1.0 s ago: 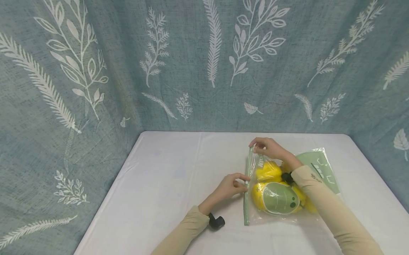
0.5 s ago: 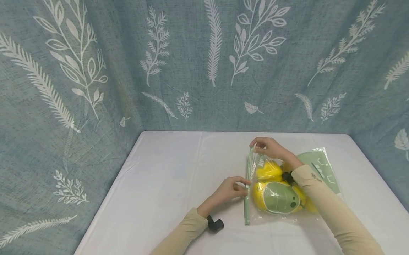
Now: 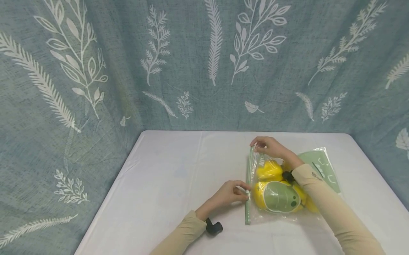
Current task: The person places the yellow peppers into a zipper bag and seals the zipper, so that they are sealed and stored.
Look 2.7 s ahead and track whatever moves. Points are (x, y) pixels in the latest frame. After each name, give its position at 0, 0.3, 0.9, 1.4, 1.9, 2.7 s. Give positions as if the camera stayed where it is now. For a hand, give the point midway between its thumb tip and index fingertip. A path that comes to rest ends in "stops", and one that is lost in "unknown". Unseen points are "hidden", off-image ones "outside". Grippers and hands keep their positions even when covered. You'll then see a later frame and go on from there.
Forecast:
left hand: (240, 193) (241, 196) (240, 199) (240, 204) (240, 212) unknown

